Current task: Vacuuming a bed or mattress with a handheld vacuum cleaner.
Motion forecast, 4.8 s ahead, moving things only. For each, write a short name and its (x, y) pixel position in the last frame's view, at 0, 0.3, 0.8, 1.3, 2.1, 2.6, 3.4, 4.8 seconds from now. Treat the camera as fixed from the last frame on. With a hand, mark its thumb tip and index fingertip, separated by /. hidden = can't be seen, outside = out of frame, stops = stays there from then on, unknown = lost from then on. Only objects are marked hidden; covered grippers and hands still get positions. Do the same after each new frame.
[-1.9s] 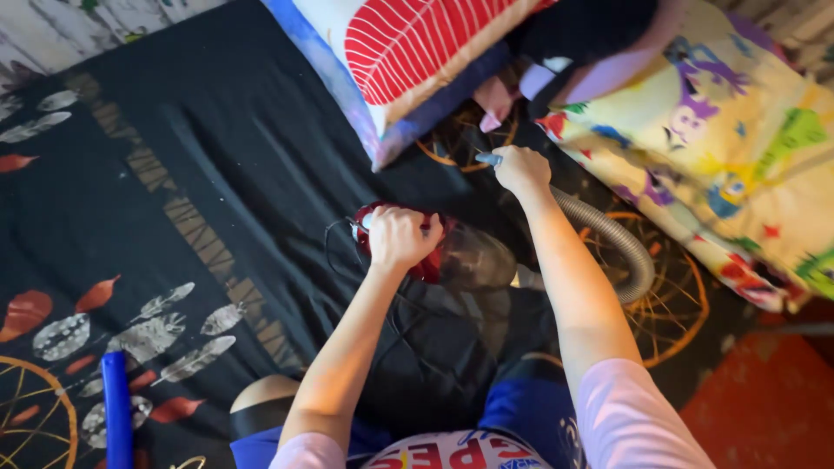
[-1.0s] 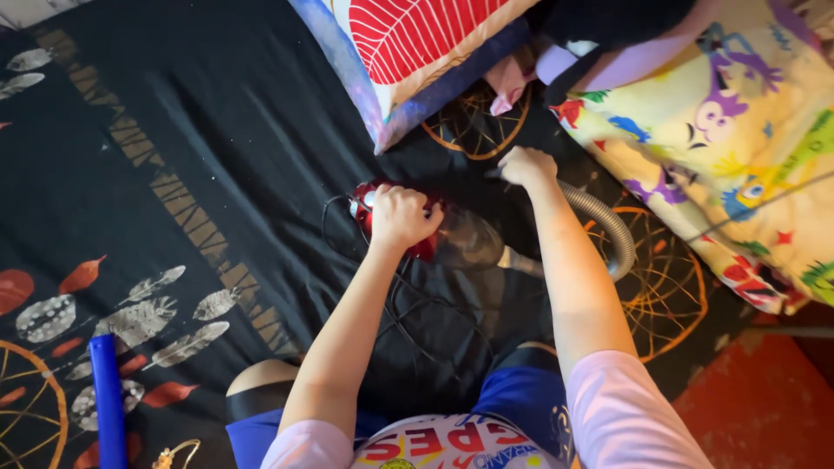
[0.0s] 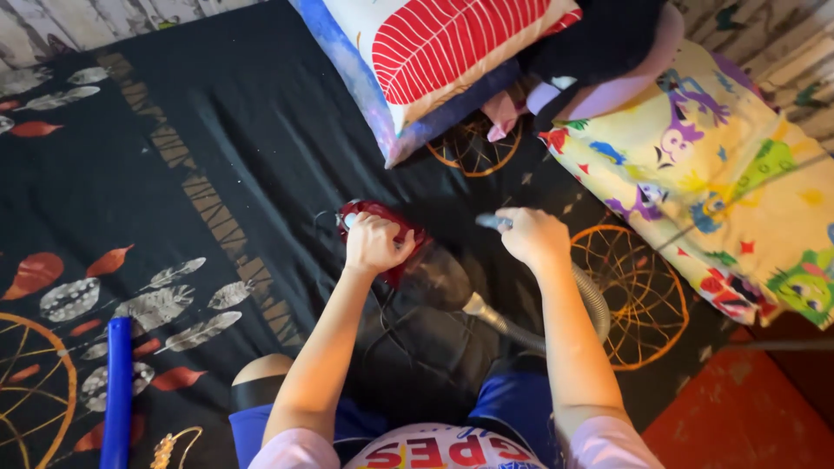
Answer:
red handheld vacuum cleaner with grey hose: (417, 261) (407, 244) (411, 237) (412, 247) (405, 261) (464, 219) (463, 222) (415, 270)
left hand: (411, 231)/(394, 241) (410, 206)/(391, 216) (416, 197)/(397, 204) (413, 219)/(395, 222) (416, 231)/(385, 227) (465, 189)/(440, 194) (466, 201)/(449, 204) (410, 246)/(392, 255)
right hand: (503, 226)/(501, 212) (452, 162)/(451, 154) (436, 157)/(438, 152) (472, 218)/(466, 210) (548, 225)/(562, 223) (543, 147)/(547, 137) (510, 153)/(515, 149) (460, 184)/(459, 172)

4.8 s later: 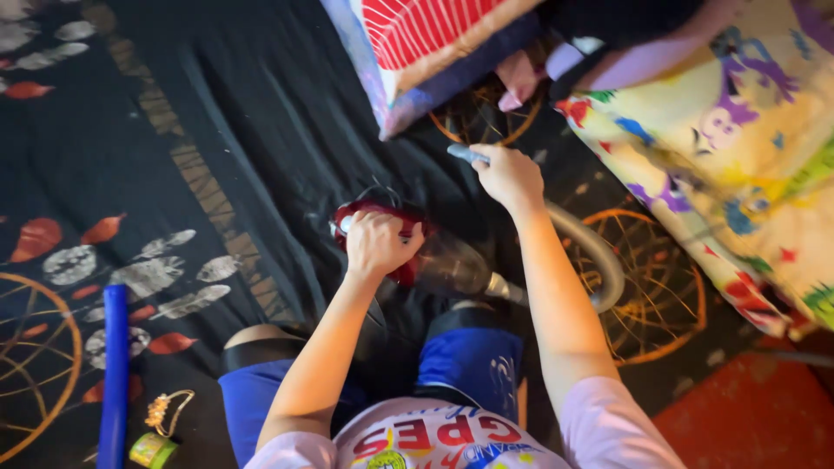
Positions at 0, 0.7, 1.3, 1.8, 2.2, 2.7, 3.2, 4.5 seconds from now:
red handheld vacuum cleaner with grey hose: (422, 251) (400, 209) (393, 230) (418, 254) (462, 245) (488, 211) (494, 216) (398, 288)
left hand: (418, 227)/(399, 235) (391, 176)/(376, 185) (386, 219)/(370, 225) (420, 236)/(399, 242) (481, 220)/(455, 227) (506, 177)/(485, 186) (499, 199)/(479, 202) (397, 261)/(371, 259)
right hand: (475, 161)/(475, 147) (444, 116)/(444, 111) (481, 198)/(475, 193) (521, 251)/(515, 239) (576, 198)/(577, 187) (582, 112)/(587, 102) (575, 149)/(574, 150) (560, 188)/(561, 161)

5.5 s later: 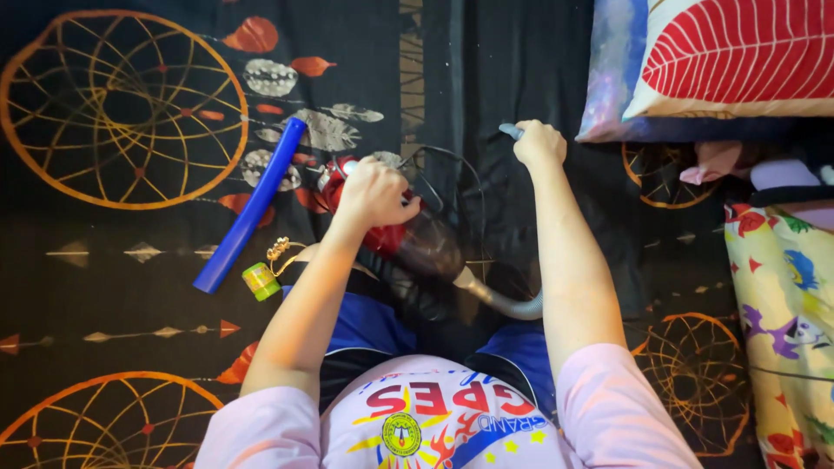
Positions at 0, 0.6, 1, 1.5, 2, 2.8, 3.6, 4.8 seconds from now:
red handheld vacuum cleaner with grey hose: (403, 224) (390, 220) (385, 224) (369, 222) (355, 192) (351, 196) (380, 203) (402, 204)
left hand: (419, 202)/(395, 194) (395, 196)/(374, 191) (387, 202)/(366, 202) (374, 190)/(352, 190) (356, 161)/(336, 157) (355, 164)/(331, 171) (400, 172)/(376, 171) (408, 183)/(389, 185)
right hand: (524, 138)/(518, 124) (505, 192)/(500, 182) (506, 234)/(498, 226) (511, 193)/(508, 174) (468, 126)/(462, 117) (479, 217)/(467, 202) (526, 202)/(526, 184) (479, 183)/(473, 177)

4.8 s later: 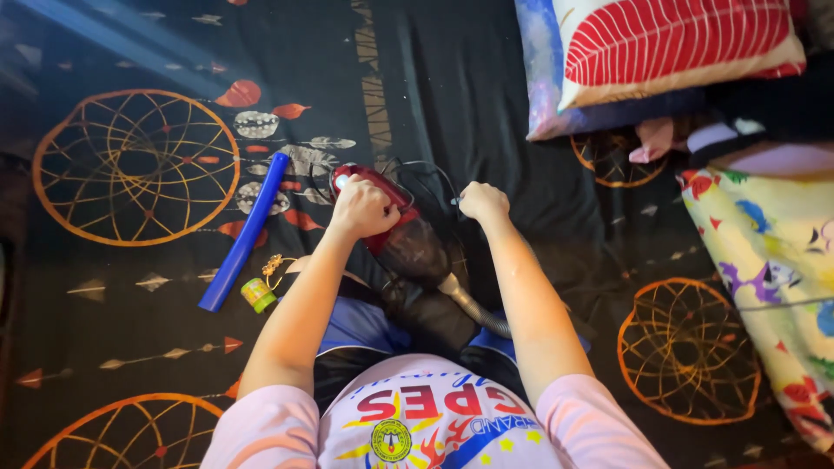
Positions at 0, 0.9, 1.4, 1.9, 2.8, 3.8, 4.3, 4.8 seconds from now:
red handheld vacuum cleaner with grey hose: (395, 229) (377, 239) (388, 230) (388, 227) (377, 221) (388, 158) (386, 153) (372, 157)
left hand: (395, 208)/(379, 212) (377, 205)/(363, 210) (397, 202)/(383, 204) (392, 202)/(376, 205) (374, 185)/(359, 192) (383, 124)/(371, 130) (379, 126)/(368, 133) (356, 135)/(341, 148)
right hand: (466, 201)/(461, 197) (464, 222)/(473, 220) (448, 180)/(442, 173) (441, 201)/(434, 199) (469, 191)/(462, 187) (443, 103)/(436, 98) (448, 132)/(439, 128) (477, 179)/(469, 172)

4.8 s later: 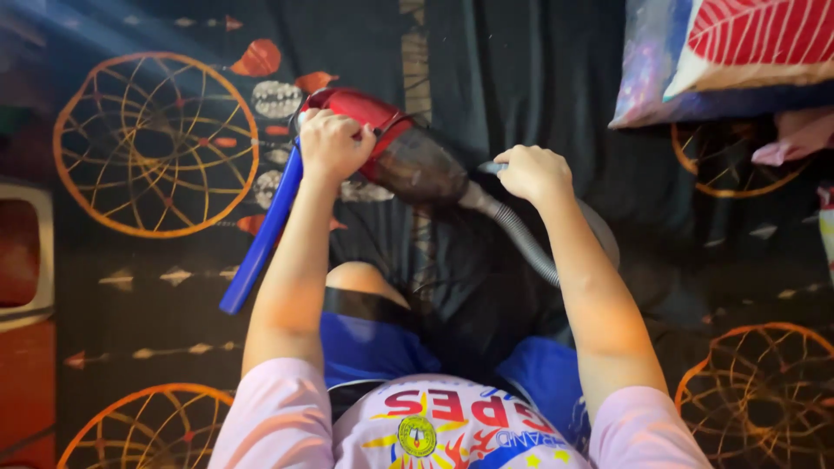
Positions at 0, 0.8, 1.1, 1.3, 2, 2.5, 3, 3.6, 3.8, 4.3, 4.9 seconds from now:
red handheld vacuum cleaner with grey hose: (388, 150) (411, 169) (411, 175) (413, 177) (401, 176) (412, 176) (431, 201) (436, 202) (432, 199) (430, 194) (449, 201)
left hand: (369, 128)/(354, 142) (402, 156)/(388, 167) (404, 167)/(395, 177) (404, 174)/(395, 183) (388, 168)/(380, 180) (403, 182)/(385, 189) (432, 202)/(406, 205) (433, 202)/(411, 207) (429, 195)/(407, 201) (425, 191)/(402, 197) (448, 197)/(425, 201)
right hand: (507, 171)/(499, 161) (464, 133)/(466, 118) (454, 134)/(457, 122) (453, 138)/(455, 130) (441, 140)/(441, 132) (457, 156)/(458, 141) (473, 115)/(473, 102) (470, 128)/(466, 125) (464, 143)/(462, 136) (482, 169)/(481, 164) (468, 141)/(466, 133)

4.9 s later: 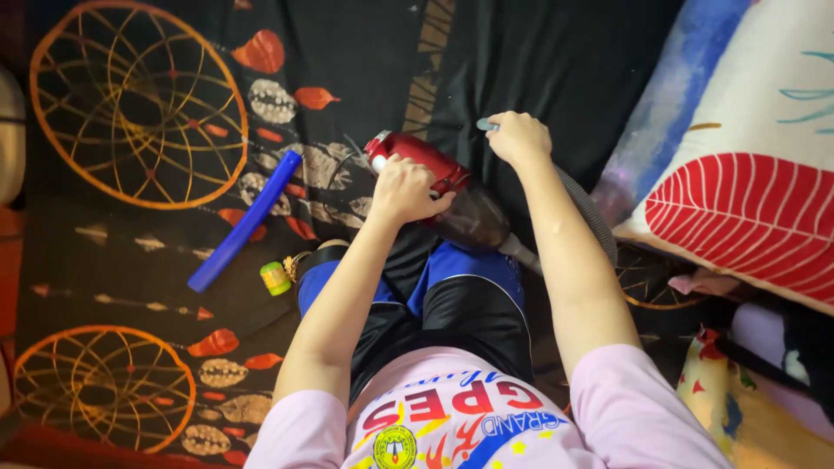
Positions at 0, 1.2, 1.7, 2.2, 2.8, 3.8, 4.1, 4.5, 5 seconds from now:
red handheld vacuum cleaner with grey hose: (447, 197) (413, 213) (418, 226) (424, 226) (398, 256) (414, 236) (406, 253) (393, 264) (360, 238)
left hand: (450, 198)/(422, 191) (410, 198)/(384, 205) (423, 209)/(397, 210) (420, 221)/(396, 219) (393, 239)/(372, 249) (401, 238)/(381, 245) (389, 257)/(371, 265) (374, 261)/(357, 272) (343, 229)/(328, 242)
right hand: (489, 134)/(489, 121) (497, 124)/(498, 103) (482, 120)/(485, 109) (501, 182)/(502, 166) (486, 211)/(486, 187) (462, 179)/(465, 164) (458, 208)/(457, 192) (458, 235)/(457, 217) (400, 152)/(398, 135)

